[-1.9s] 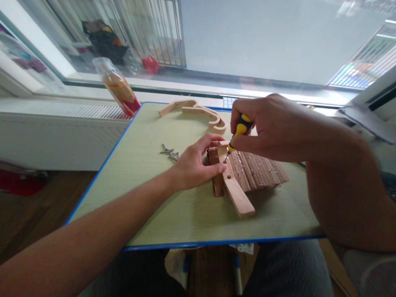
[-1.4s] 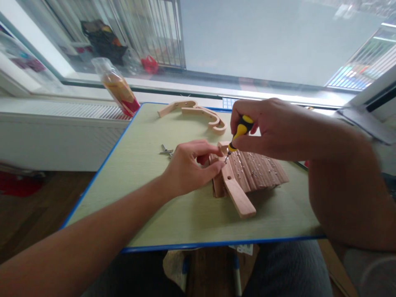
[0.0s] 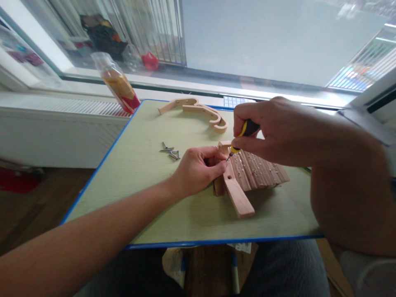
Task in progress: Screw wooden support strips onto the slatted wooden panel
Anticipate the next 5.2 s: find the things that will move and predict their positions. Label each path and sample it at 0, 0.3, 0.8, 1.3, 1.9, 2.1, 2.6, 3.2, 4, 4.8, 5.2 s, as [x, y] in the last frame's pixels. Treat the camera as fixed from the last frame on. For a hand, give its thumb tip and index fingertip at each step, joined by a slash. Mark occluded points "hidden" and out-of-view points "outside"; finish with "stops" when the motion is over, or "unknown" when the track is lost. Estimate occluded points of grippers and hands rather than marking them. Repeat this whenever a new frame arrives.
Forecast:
left hand: [228, 164]/[225, 167] [228, 164]/[225, 167] [228, 164]/[225, 167] [227, 163]/[227, 163] [228, 163]/[226, 162] [228, 163]/[227, 161] [228, 163]/[227, 161] [228, 163]/[227, 160] stops
right hand: [239, 143]/[242, 141] [238, 145]/[241, 144] [232, 144]/[238, 143] [237, 150]/[237, 142] [229, 142]/[236, 136] [229, 142]/[236, 136] [243, 143]/[236, 135] [228, 140]/[251, 134] [239, 137]/[237, 132] [252, 138]/[234, 131] [249, 138]/[254, 133]

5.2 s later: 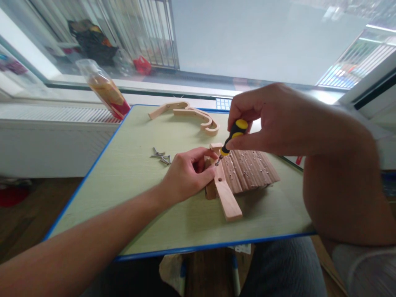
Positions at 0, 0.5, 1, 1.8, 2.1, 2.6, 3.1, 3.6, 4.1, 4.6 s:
yellow and black screwdriver: [233, 137] [232, 134] [233, 130] [232, 133] [230, 134] [226, 139] [228, 136] [231, 133] [229, 129] [228, 133]
left hand: [216, 169]/[217, 160] [216, 167]/[219, 157] [217, 164]/[217, 158] [216, 165]/[217, 157] [217, 164]/[217, 158] [218, 158]/[215, 158] [218, 154]/[215, 138] [232, 146]/[230, 135] [228, 148]/[227, 137] [226, 150]/[227, 141]
right hand: [233, 142]/[238, 137] [244, 135]/[229, 140] [235, 128]/[224, 131] [229, 132]/[243, 126] [223, 127]/[244, 121] [219, 132]/[242, 124] [222, 131]/[244, 124] [231, 128]/[251, 122] [240, 130]/[224, 123] [232, 136]/[237, 131]

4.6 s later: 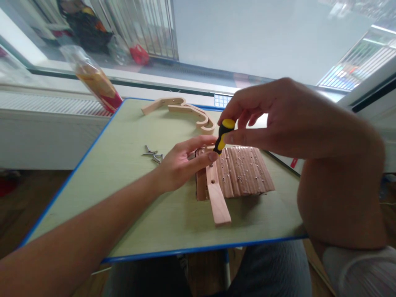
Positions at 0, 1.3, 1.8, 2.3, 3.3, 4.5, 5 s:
left hand: [220, 156]/[222, 144] [221, 162]/[226, 148] [221, 163]/[225, 148] [222, 165]/[225, 150] stops
right hand: [226, 144]/[231, 138] [232, 140]/[217, 137] [228, 140]/[235, 138] [220, 147]/[230, 139] [217, 147]/[233, 141] [219, 145]/[226, 142] [210, 146]/[230, 138]

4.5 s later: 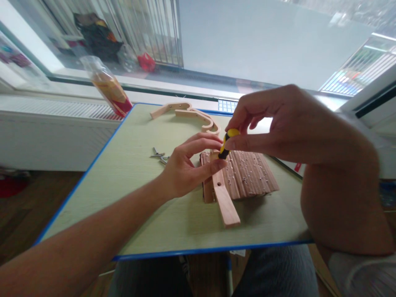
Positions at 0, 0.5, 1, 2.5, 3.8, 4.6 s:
right hand: [227, 146]/[234, 143] [220, 146]/[237, 140] [232, 143]/[225, 143] [231, 146]/[231, 145] [232, 147]/[224, 141] [224, 146]/[238, 144]

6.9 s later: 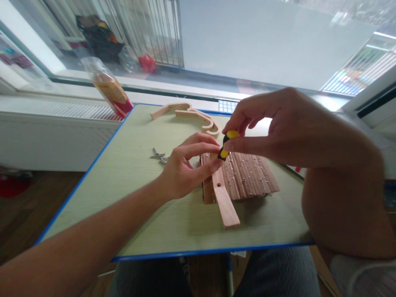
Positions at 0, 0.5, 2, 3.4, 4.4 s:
right hand: [229, 148]/[230, 146] [219, 145]/[239, 143] [223, 144]/[239, 145] [222, 150]/[238, 145] [229, 150]/[229, 149]

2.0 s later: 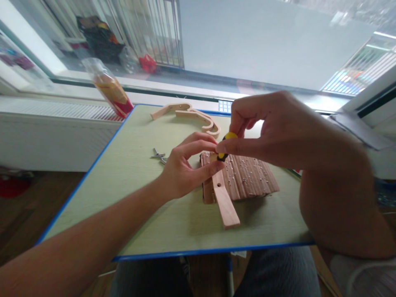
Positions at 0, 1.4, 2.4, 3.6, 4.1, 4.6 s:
right hand: [222, 145]/[238, 146] [221, 150]/[237, 146] [228, 151]/[228, 150] [223, 146]/[239, 144] [222, 142]/[241, 144] [233, 144]/[227, 147]

